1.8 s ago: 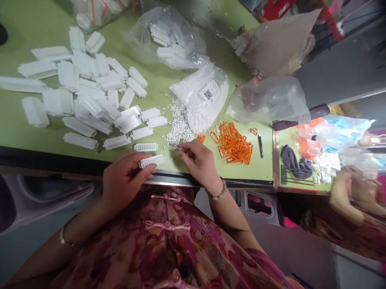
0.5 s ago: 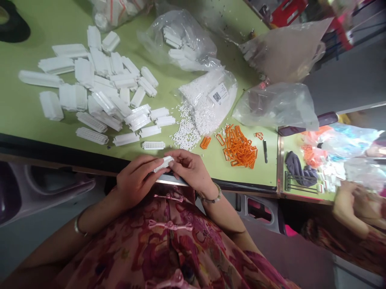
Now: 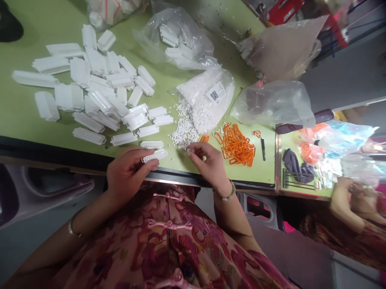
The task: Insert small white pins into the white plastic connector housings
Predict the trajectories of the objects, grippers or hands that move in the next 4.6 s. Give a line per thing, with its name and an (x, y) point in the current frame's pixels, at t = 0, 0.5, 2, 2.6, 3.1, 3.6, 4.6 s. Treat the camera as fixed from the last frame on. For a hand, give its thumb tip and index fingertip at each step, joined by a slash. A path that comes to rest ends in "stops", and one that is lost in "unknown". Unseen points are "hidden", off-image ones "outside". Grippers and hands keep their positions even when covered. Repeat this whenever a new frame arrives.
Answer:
white plastic connector housing: (154, 157) (157, 158) (159, 161) (159, 161) (161, 161) (161, 161) (154, 157)
left hand: (154, 159)/(154, 154) (157, 159)/(157, 155) (157, 163)/(161, 159) (158, 162)/(162, 160) (159, 163)/(164, 160) (159, 163)/(162, 160) (153, 161)/(153, 155)
right hand: (183, 155)/(183, 151) (172, 158)/(172, 163) (164, 161)/(162, 157) (169, 162)/(162, 162) (169, 159)/(166, 161) (164, 162)/(160, 155) (171, 145)/(166, 148)

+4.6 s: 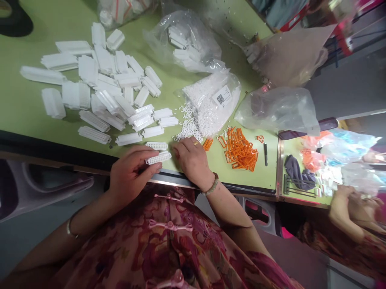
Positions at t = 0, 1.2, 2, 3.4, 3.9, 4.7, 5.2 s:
white plastic connector housing: (158, 158) (167, 167) (175, 162) (174, 165) (173, 166) stops
left hand: (157, 163)/(158, 156) (162, 169)/(167, 168) (173, 166)/(174, 161) (170, 167)/(174, 166) (168, 167)/(172, 166) (170, 164)/(171, 161) (168, 165)/(170, 161)
right hand: (174, 147)/(170, 150) (193, 159)/(191, 155) (197, 161)/(196, 164) (180, 166)/(176, 152) (180, 165)/(177, 157) (192, 155)/(190, 160) (177, 163)/(176, 168)

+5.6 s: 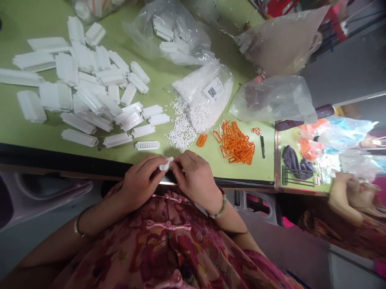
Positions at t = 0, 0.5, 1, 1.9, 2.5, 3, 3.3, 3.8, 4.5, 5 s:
right hand: (172, 162)/(173, 169) (172, 165)/(167, 167) (176, 162)/(175, 160) (189, 150)/(187, 154) (169, 161)/(170, 168) (168, 167)/(167, 168) (166, 168)/(169, 170) (197, 148)/(192, 149) (175, 161)/(173, 165) (169, 163)/(172, 170)

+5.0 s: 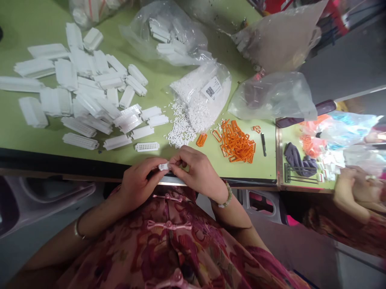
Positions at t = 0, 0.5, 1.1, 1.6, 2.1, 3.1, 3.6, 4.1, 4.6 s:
left hand: (162, 168)/(165, 165) (164, 171)/(167, 169) (162, 168)/(161, 163) (161, 168)/(161, 163) (161, 168)/(159, 163) (162, 171)/(162, 165) (163, 172)/(167, 171) stops
right hand: (169, 164)/(172, 171) (169, 169)/(171, 173) (184, 154)/(180, 156) (179, 158)/(179, 162) (162, 163)/(163, 164) (167, 166)/(166, 165) (167, 171)/(172, 173) (169, 171)/(173, 171) (165, 171)/(172, 173)

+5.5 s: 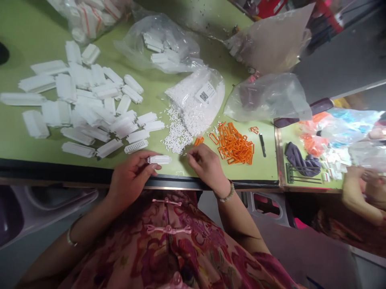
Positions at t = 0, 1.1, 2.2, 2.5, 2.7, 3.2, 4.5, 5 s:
white plastic connector housing: (159, 160) (159, 166) (156, 167) (156, 167) (156, 166) (161, 167) (154, 161) (156, 163)
left hand: (155, 164)/(156, 157) (157, 169)/(163, 164) (157, 171)/(159, 163) (157, 172)/(159, 164) (155, 170)/(158, 163) (157, 173)/(158, 166) (148, 165)/(147, 159) (151, 168)/(151, 160)
right hand: (186, 155)/(186, 160) (164, 166)/(167, 172) (160, 168)/(158, 170) (161, 169)/(157, 172) (160, 175)/(152, 171) (159, 169)/(157, 163) (166, 152)/(166, 156) (164, 153)/(164, 156)

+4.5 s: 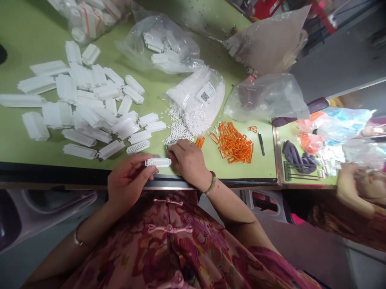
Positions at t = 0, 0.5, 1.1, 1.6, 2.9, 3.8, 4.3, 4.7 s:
left hand: (152, 166)/(151, 160) (155, 168)/(155, 161) (156, 170)/(156, 162) (156, 171)/(157, 163) (159, 170)/(160, 163) (157, 170)/(157, 164) stops
right hand: (168, 152)/(169, 156) (167, 153)/(167, 157) (155, 164)/(158, 167) (157, 165)/(160, 167) (166, 166)/(168, 172) (168, 148)/(166, 152) (166, 164)/(167, 167) (166, 164)/(165, 168)

